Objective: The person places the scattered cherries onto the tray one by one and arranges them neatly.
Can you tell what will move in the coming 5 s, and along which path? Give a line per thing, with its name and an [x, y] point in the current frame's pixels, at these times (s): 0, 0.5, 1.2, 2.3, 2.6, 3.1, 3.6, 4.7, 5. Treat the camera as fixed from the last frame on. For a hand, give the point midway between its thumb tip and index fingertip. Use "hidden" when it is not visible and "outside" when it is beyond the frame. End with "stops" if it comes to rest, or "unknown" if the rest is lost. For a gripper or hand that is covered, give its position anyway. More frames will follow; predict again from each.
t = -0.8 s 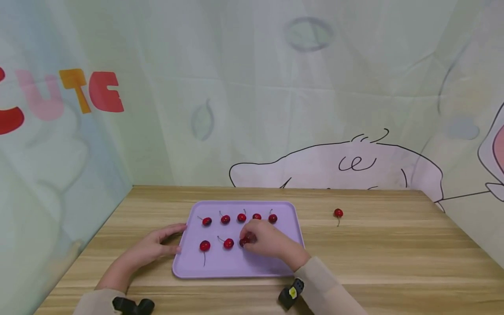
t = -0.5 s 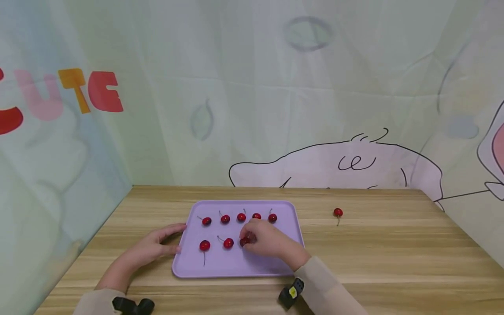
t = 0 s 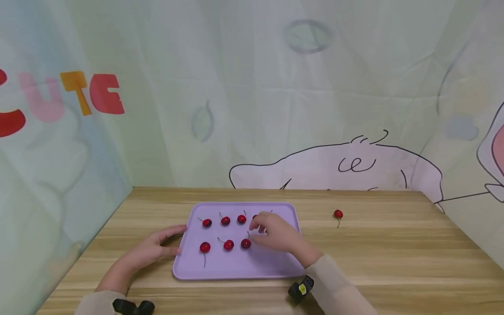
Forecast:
red cherry: [338, 214] [338, 214] [338, 214] [337, 211] [335, 206] [318, 201] [287, 211] [264, 239] [263, 242]
right hand: [243, 232] [291, 197] [322, 201] [323, 212] [320, 206] [304, 200] [273, 212] [251, 238] [250, 241]

